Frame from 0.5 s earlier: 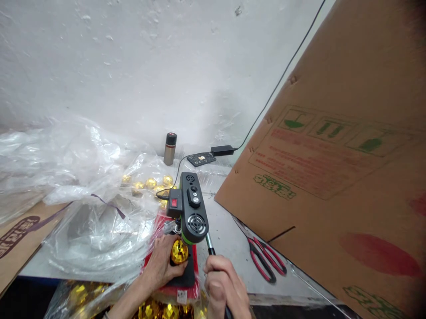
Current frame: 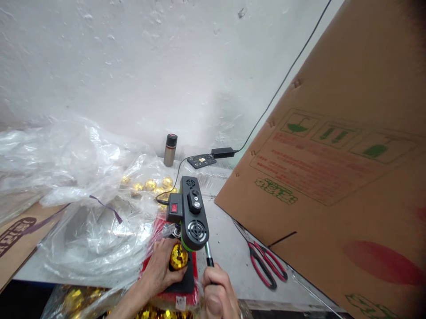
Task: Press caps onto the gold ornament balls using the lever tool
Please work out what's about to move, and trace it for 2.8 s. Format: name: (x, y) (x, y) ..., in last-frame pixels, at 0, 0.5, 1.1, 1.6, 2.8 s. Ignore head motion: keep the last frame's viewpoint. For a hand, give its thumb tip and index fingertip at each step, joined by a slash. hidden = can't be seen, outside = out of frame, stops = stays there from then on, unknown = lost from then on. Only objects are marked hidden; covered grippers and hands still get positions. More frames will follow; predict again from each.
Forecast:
gold faceted ornament ball: (178, 256) (179, 256) (179, 254) (178, 258) (156, 239)
press lever with black grip: (212, 275) (211, 274) (211, 276) (226, 279) (220, 286)
left hand: (179, 266)/(181, 248) (179, 267)/(179, 250) (180, 265)/(181, 248) (176, 273)/(179, 247) (150, 226)/(160, 227)
right hand: (209, 288)/(198, 301) (219, 290)/(199, 305) (214, 293)/(197, 303) (226, 269)/(208, 295) (217, 277)/(208, 305)

